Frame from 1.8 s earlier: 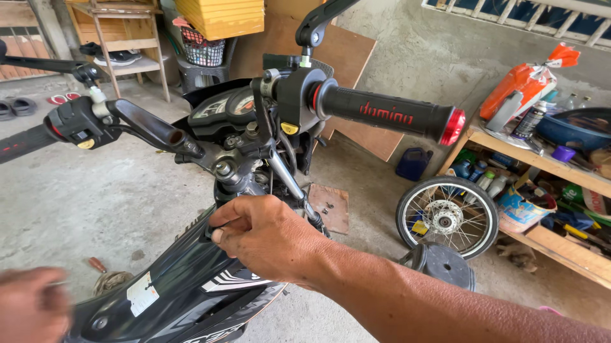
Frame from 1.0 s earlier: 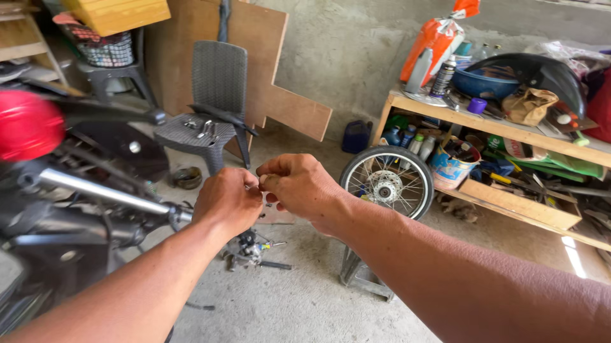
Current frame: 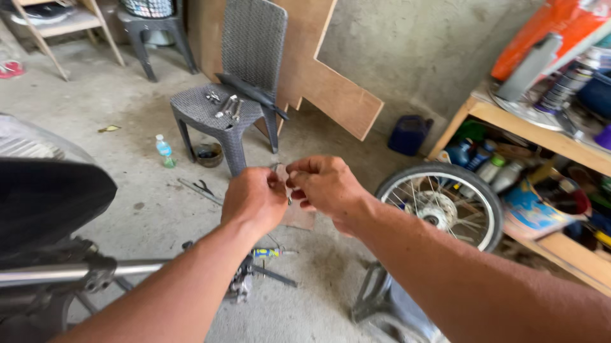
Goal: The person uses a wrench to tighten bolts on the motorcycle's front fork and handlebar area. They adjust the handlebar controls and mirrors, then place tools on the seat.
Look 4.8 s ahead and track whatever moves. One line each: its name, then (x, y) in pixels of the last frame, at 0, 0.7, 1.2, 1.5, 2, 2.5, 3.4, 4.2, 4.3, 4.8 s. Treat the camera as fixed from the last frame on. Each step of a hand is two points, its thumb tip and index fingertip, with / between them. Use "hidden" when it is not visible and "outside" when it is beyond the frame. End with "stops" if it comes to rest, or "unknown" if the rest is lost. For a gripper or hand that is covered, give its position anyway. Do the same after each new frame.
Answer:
silver open-end wrench: hidden hidden hidden hidden (289, 214) (299, 208) (149, 323) outside outside hidden
small metal bolt: (282, 171) (290, 203) hidden hidden hidden hidden hidden hidden hidden hidden
left hand: (279, 186)/(278, 189) (277, 214)/(274, 217) (277, 229)/(268, 230) (276, 225)/(271, 225) (286, 222)/(287, 220) (299, 216)/(305, 219) unknown
right hand: (294, 177)/(287, 175) (293, 204)/(289, 203) (288, 225)/(285, 223) (295, 232)/(292, 230) (298, 221)/(294, 225) (295, 203)/(285, 207) (125, 311)/(114, 325) outside outside unknown

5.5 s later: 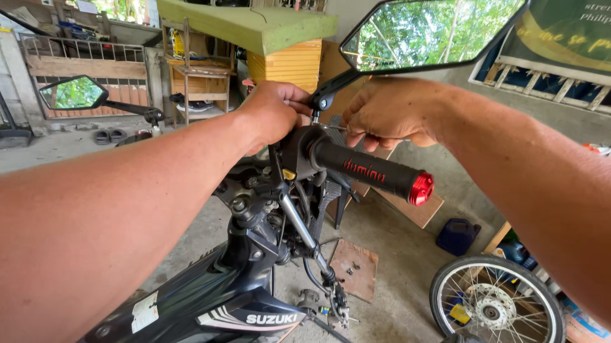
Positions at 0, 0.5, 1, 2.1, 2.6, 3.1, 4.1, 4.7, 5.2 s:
silver open-end wrench: (346, 130) (384, 139) (395, 118) (363, 129) (363, 127) (356, 132) (345, 129) stops
right hand: (350, 127)/(343, 130) (373, 138)/(372, 138) (396, 114)/(389, 116) (378, 126)/(363, 131) (370, 125)/(358, 132) (363, 128)/(367, 137) (349, 130)/(352, 141) stops

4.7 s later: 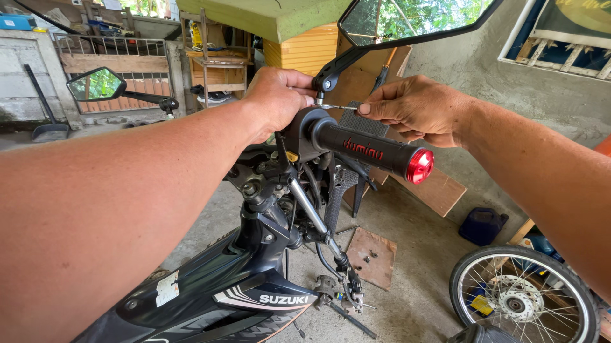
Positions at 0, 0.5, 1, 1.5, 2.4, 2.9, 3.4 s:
silver open-end wrench: (358, 109) (355, 110) (355, 109) (357, 106) (356, 110) (384, 111) (385, 111)
right hand: (362, 109)/(364, 120) (358, 110)/(363, 122) (357, 109)/(362, 119) (359, 107)/(366, 117) (362, 111)/(371, 123) (378, 122)/(380, 127) (363, 117)/(397, 150)

